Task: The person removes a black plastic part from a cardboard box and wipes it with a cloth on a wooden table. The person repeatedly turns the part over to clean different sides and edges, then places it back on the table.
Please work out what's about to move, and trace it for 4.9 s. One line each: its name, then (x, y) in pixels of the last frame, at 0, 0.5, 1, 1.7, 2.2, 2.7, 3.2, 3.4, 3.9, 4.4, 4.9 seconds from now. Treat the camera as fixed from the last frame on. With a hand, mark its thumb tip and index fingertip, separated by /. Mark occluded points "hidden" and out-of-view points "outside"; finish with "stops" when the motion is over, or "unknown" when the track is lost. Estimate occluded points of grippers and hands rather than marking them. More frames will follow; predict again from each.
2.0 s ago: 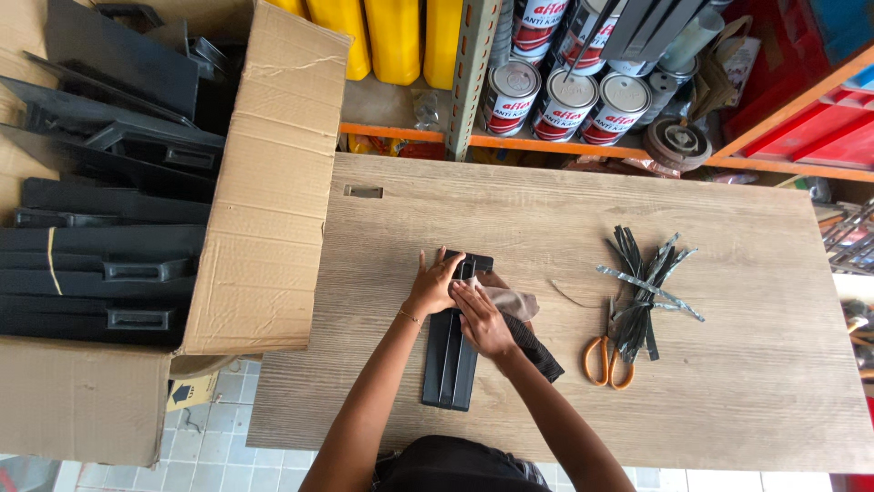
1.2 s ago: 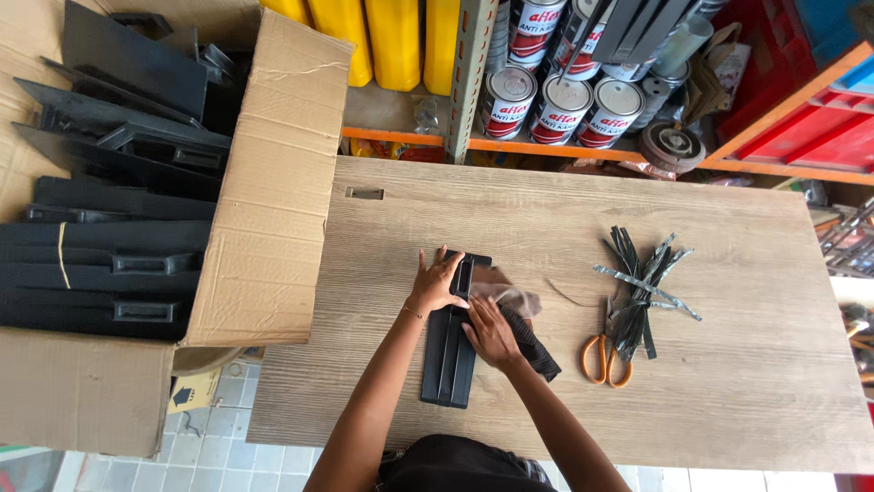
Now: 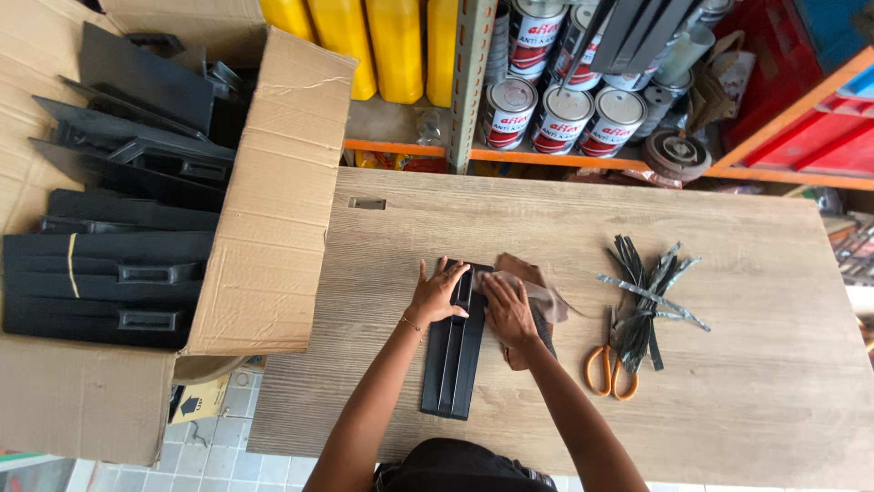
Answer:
black plastic trowel part: (456, 340) (448, 338) (432, 316) (429, 317) (431, 316) (429, 318) (456, 311) (456, 310) (467, 305) stops
brown and black cloth: (534, 303) (540, 324) (549, 342) (549, 340) (556, 348) (550, 334) (564, 355) (562, 363) (546, 381) (548, 334) (532, 297)
left hand: (465, 318)/(469, 264) (456, 317)/(480, 272) (465, 310)/(496, 308) (494, 304)/(495, 279) (493, 304)/(494, 279) (495, 307)/(502, 296) (505, 359)/(519, 343) (516, 362)/(505, 303) (501, 328)/(479, 294) stops
right hand: (485, 310)/(480, 280) (497, 313)/(489, 289) (510, 298)/(509, 287) (503, 326)/(495, 293) (518, 343)/(504, 311) (510, 316)/(499, 290) (517, 328)/(518, 322) (509, 336)/(507, 330) (477, 392)/(473, 370) (483, 324)/(481, 295) (482, 280)/(484, 254)

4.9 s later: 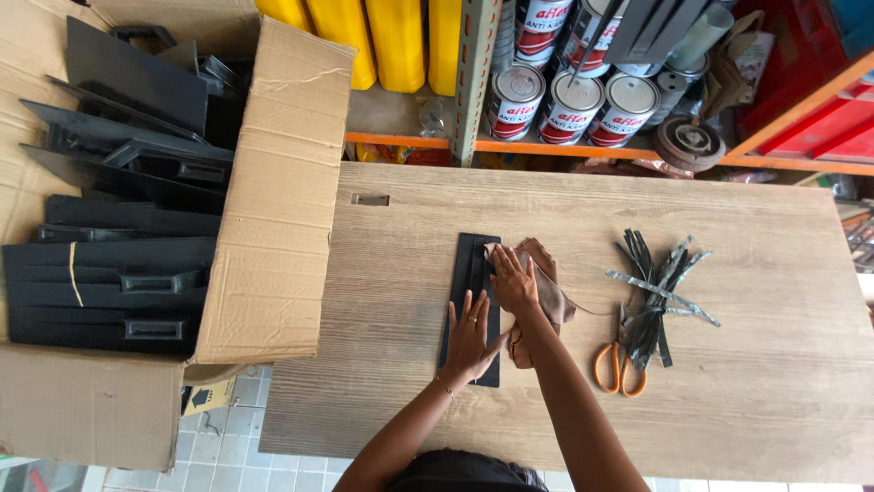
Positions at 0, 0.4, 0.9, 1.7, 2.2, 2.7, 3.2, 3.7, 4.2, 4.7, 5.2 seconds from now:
brown and black cloth: (542, 294) (541, 284) (552, 313) (542, 290) (546, 295) (549, 301) (537, 279) (553, 335) (535, 308) (531, 291) (529, 285)
right hand: (491, 277)/(493, 250) (493, 263)/(494, 237) (498, 313)/(490, 286) (497, 263)/(491, 244) (496, 313)/(488, 276) (487, 303)/(485, 272) (487, 273)/(486, 243) (490, 331)/(487, 327) (479, 297)/(474, 279) (470, 288)/(473, 259) (473, 277)/(475, 249)

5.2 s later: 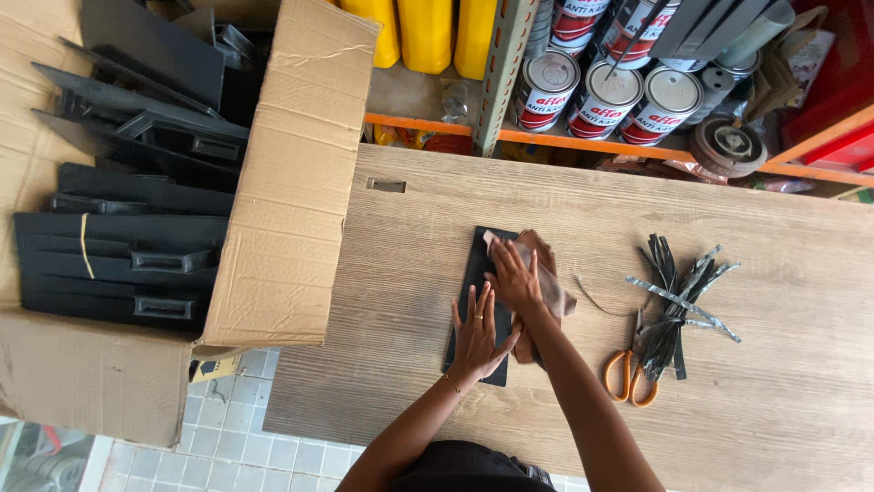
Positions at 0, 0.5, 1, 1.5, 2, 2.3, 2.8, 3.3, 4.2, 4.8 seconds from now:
brown and black cloth: (544, 287) (547, 305) (536, 277) (540, 277) (559, 338) (553, 346) (553, 339) (544, 383) stops
left hand: (520, 337)/(493, 293) (521, 336)/(496, 293) (518, 335)/(492, 295) (518, 333)/(490, 293) (517, 332)/(492, 295) (520, 340)/(496, 298) (513, 334)/(490, 296) (483, 382)/(489, 319) (478, 379)/(486, 319) (474, 378)/(488, 320)
right hand: (486, 274)/(491, 246) (493, 311)/(481, 291) (479, 264)/(479, 237) (481, 261)/(489, 230) (498, 333)/(497, 300) (496, 331)/(494, 299) (500, 311)/(495, 297) (485, 360)/(478, 355) (481, 371)/(475, 341) (484, 391)/(473, 361)

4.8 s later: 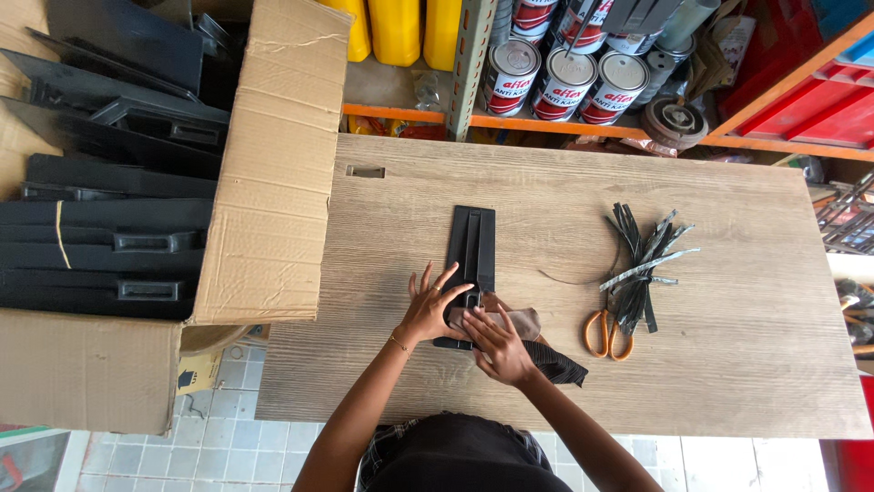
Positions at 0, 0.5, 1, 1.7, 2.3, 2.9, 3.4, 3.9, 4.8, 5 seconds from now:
brown and black cloth: (530, 340) (535, 342) (542, 350) (528, 342) (531, 344) (512, 311) (525, 328) (515, 299) (537, 290) (551, 307)
right hand: (473, 351)/(461, 323) (477, 344)/(463, 315) (481, 325)/(469, 302) (467, 341)/(477, 302) (475, 296)/(472, 273) (471, 254)/(475, 232) (476, 280)/(470, 253) (474, 246)/(483, 224) (486, 247)/(481, 226) (489, 282)/(478, 267)

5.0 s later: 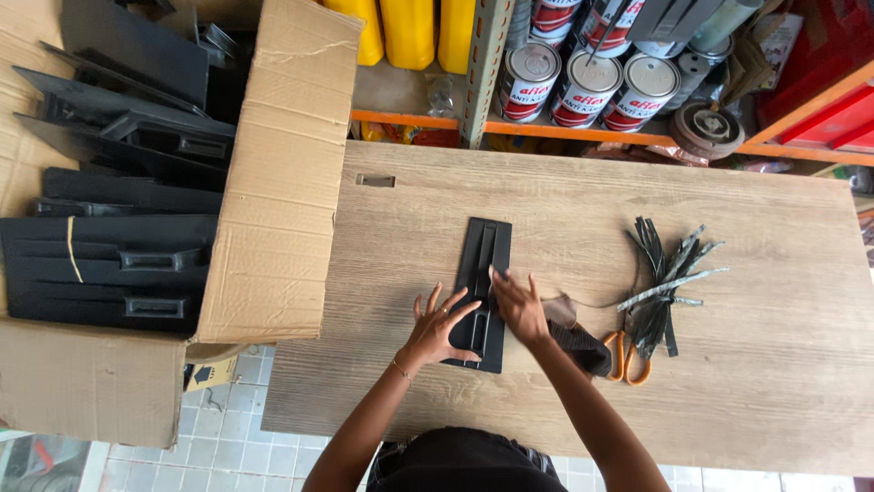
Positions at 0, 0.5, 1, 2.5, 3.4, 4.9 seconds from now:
black plastic trowel part: (481, 294) (481, 297) (493, 311) (485, 318) (477, 296) (495, 311)
brown and black cloth: (564, 329) (572, 344) (589, 354) (575, 336) (575, 337) (563, 337)
left hand: (476, 365)/(479, 304) (476, 366)/(480, 307) (454, 365)/(486, 315) (477, 329)/(467, 299) (465, 318)/(463, 310) (454, 353)/(436, 286)
right hand: (500, 300)/(489, 284) (505, 316)/(492, 294) (527, 311)/(520, 305) (506, 314)/(498, 304) (506, 301)/(505, 297) (478, 344)/(493, 313)

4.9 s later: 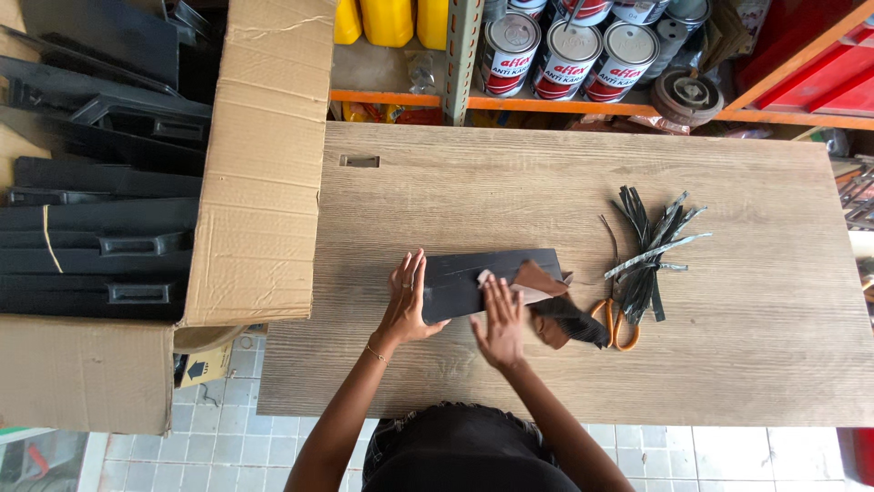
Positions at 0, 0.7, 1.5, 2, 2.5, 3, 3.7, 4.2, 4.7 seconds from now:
brown and black cloth: (553, 303) (578, 301) (478, 353) (482, 354) (485, 345) (497, 341) (519, 342) (504, 361) (487, 361)
left hand: (446, 325)/(425, 259) (451, 332)/(423, 268) (451, 327)/(418, 267) (451, 329)/(439, 257) (446, 326)/(438, 253) (456, 330)/(437, 255) (455, 329)/(438, 255) (454, 330)/(439, 254) (429, 337)/(433, 257)
right hand: (469, 315)/(483, 284) (572, 297)/(572, 292) (466, 296)/(471, 267) (450, 302)/(454, 268) (438, 299)/(448, 265) (501, 268)/(520, 246) (538, 272)/(554, 252) (480, 311)/(484, 279) (451, 307)/(443, 278)

